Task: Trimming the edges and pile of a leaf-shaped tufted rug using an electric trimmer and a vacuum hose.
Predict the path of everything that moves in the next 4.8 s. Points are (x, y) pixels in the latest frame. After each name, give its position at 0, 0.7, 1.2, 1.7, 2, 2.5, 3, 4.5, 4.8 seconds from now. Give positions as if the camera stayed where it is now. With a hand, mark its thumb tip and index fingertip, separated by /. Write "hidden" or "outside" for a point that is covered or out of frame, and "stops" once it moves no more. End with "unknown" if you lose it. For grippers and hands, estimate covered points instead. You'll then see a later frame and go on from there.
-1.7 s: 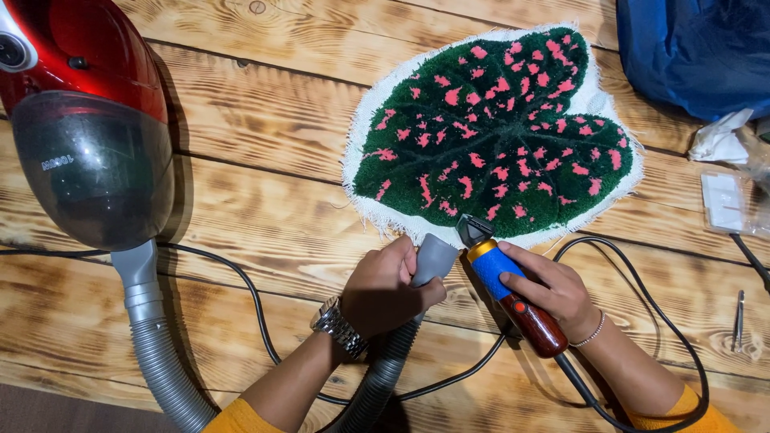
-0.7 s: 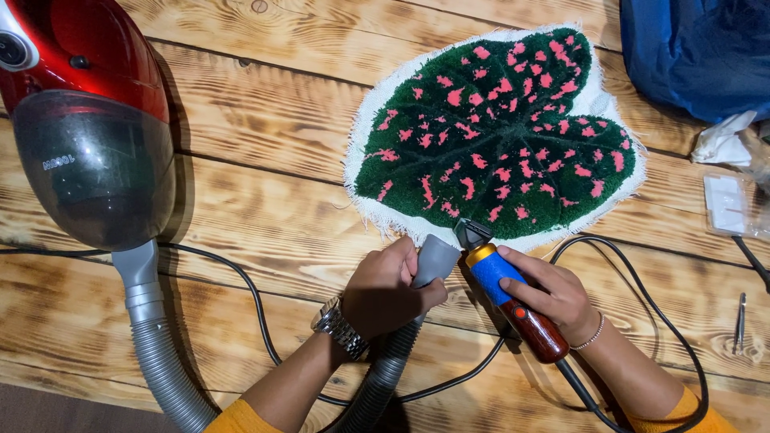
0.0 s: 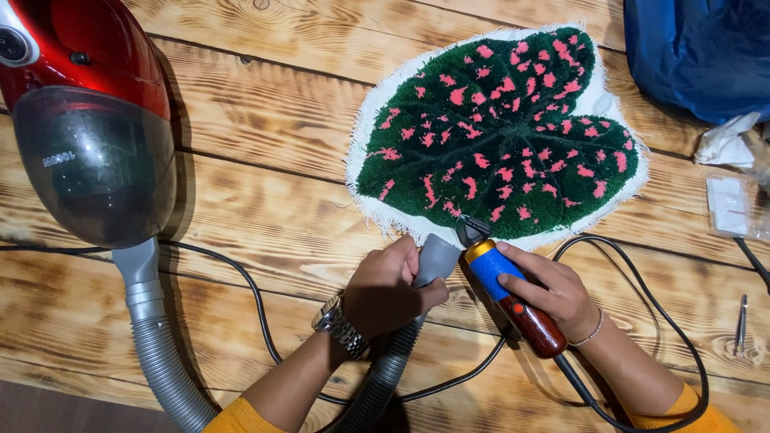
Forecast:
electric trimmer with blue grip: (509, 290) (504, 288) (501, 288) (497, 287) (494, 285) (564, 245) (567, 257) (544, 262) (543, 258)
gray vacuum hose with nozzle: (433, 265) (432, 265) (431, 264) (428, 265) (424, 267) (423, 282) (441, 261) stops
left hand: (445, 293)/(412, 279) (442, 292)/(412, 279) (441, 293)/(409, 279) (437, 292)/(404, 282) (434, 293)/(399, 283) (427, 306)/(397, 293) (450, 286)/(418, 273) stops
right hand: (504, 293)/(502, 275) (500, 293)/(496, 274) (498, 292)/(493, 273) (494, 292)/(489, 273) (490, 289)/(486, 271) (529, 258)/(575, 223) (537, 262)/(570, 236) (511, 269)/(546, 237) (511, 267)/(544, 236)

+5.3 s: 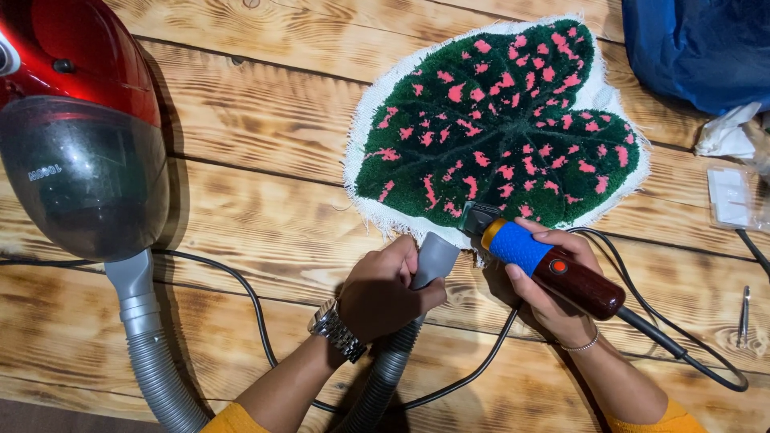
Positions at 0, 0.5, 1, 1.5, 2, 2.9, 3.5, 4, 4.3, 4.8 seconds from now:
electric trimmer with blue grip: (539, 257) (538, 265) (534, 263) (537, 268) (532, 263) (535, 261) (532, 258) (528, 258) (548, 259) (530, 272)
right hand: (509, 269)/(537, 238) (505, 276)/(538, 243) (502, 275)/(534, 243) (506, 281)/(537, 247) (502, 277)/(530, 244) (507, 275)/(534, 242) (504, 273)/(527, 239) (500, 275)/(520, 239) (518, 272)/(546, 238) (499, 283)/(530, 252)

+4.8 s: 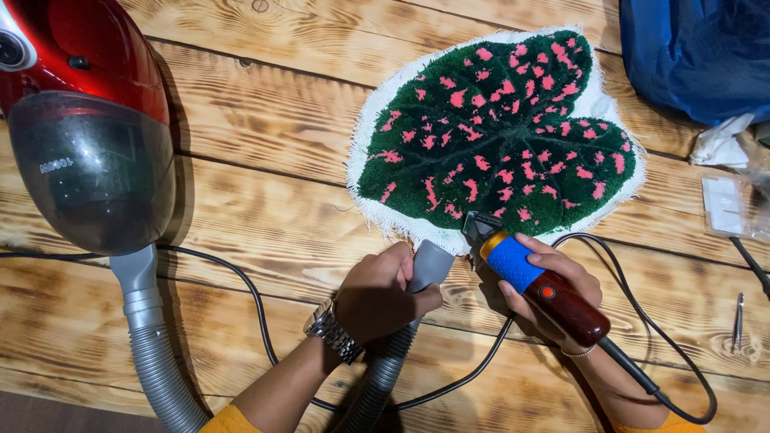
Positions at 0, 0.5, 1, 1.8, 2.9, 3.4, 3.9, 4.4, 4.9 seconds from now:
electric trimmer with blue grip: (532, 275) (527, 274) (532, 275) (525, 272) (528, 276) (525, 279) (521, 278) (519, 275) (570, 256)
gray vacuum hose with nozzle: (428, 269) (428, 269) (429, 269) (428, 269) (427, 269) (427, 269) (427, 270) (427, 270) (425, 286)
left hand: (437, 297)/(405, 281) (437, 297)/(405, 283) (437, 297)/(405, 283) (437, 296)/(405, 283) (436, 297)/(404, 284) (437, 297)/(406, 284) (436, 297)/(404, 284) (438, 299)/(405, 284) (432, 313)/(399, 296)
right hand: (500, 286)/(532, 256) (496, 284)/(527, 254) (501, 285)/(531, 255) (495, 284)/(522, 254) (499, 287)/(527, 259) (495, 289)/(522, 261) (494, 288)/(519, 260) (493, 288)/(515, 259) (542, 265)/(578, 240)

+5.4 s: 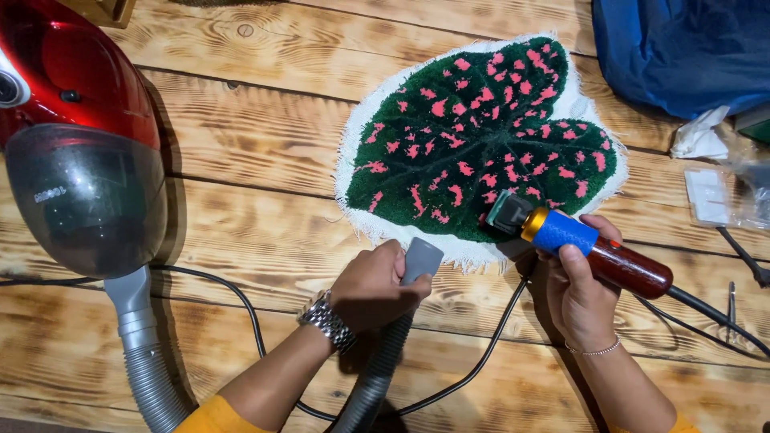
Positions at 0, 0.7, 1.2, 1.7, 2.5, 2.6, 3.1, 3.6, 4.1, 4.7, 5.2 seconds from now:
electric trimmer with blue grip: (581, 243) (590, 227) (596, 215) (555, 228) (537, 240) (540, 241) (552, 239) (540, 237) stops
gray vacuum hose with nozzle: (419, 267) (438, 272) (445, 249) (425, 259) (433, 254) stops
left hand: (427, 282)/(397, 279) (445, 293)/(413, 279) (449, 270)/(419, 257) (428, 285)/(399, 272) (437, 279)/(410, 263) stops
right hand: (566, 251)/(589, 221) (600, 222)/(578, 220) (579, 211)/(567, 207) (510, 226)/(550, 206) (489, 233)/(526, 217) (491, 232)/(529, 218) (505, 234)/(547, 216) (497, 231)/(535, 215) stops

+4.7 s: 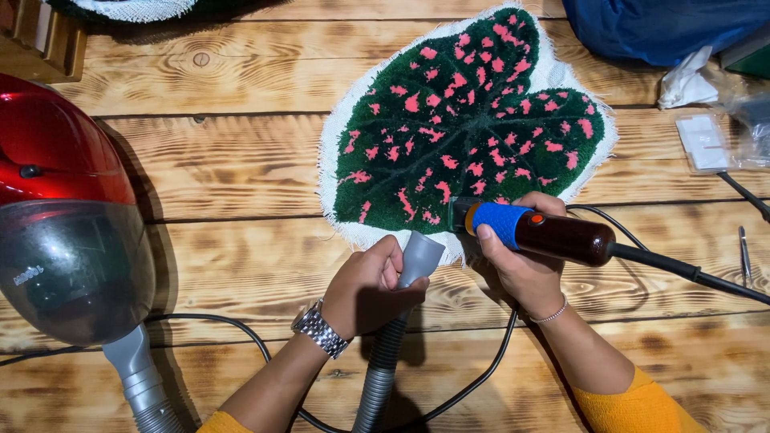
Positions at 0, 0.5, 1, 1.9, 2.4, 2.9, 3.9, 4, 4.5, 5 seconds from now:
electric trimmer with blue grip: (525, 230) (526, 225) (527, 225) (523, 226) (536, 224) (537, 153) (510, 153) (511, 155) (525, 162) (514, 180)
gray vacuum hose with nozzle: (419, 261) (418, 261) (419, 261) (418, 262) (419, 262) (428, 238) (411, 262) (412, 263) (413, 265) (398, 254)
left hand: (426, 287)/(397, 277) (426, 286)/(396, 276) (426, 285)/(396, 275) (426, 285)/(397, 275) (426, 288)/(395, 276) (436, 262)/(405, 248) (420, 288)/(390, 275) (420, 290)/(389, 277) (417, 293)/(387, 279) (408, 279)/(378, 272)
right hand: (480, 230)/(516, 205) (482, 228)/(518, 201) (484, 233)/(516, 202) (481, 233)/(512, 203) (491, 229)/(528, 198) (504, 172)/(519, 154) (484, 171)/(497, 148) (483, 173)/(495, 149) (494, 180)/(507, 151) (484, 198)/(501, 165)

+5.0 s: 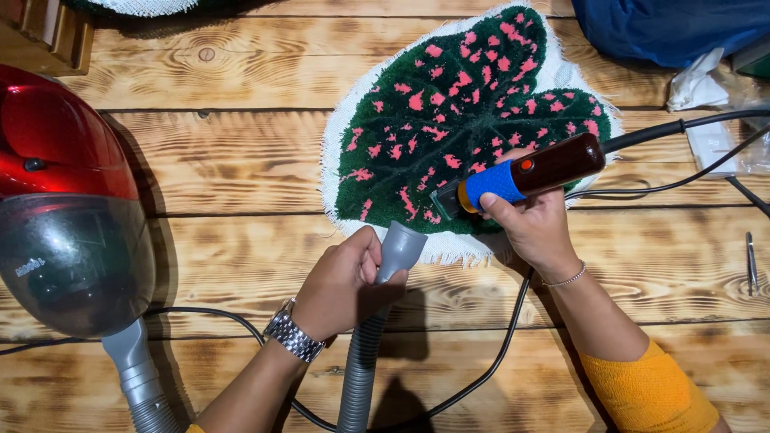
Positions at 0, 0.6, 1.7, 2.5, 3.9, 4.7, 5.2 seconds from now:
electric trimmer with blue grip: (515, 179) (511, 178) (509, 192) (561, 173) (561, 250) (533, 290) (523, 288)
gray vacuum hose with nozzle: (398, 253) (398, 254) (398, 256) (426, 228) (453, 317) stops
left hand: (407, 277)/(377, 270) (406, 279)/(376, 270) (405, 282)/(376, 271) (431, 250)/(401, 241) (411, 240)/(409, 243) (443, 226)/(443, 215) (448, 218)/(452, 218)
right hand: (484, 198)/(502, 164) (479, 201)/(498, 164) (475, 213)/(498, 172) (532, 177)/(550, 157) (520, 258)/(555, 219) (490, 285)/(535, 259) (483, 285)/(524, 262)

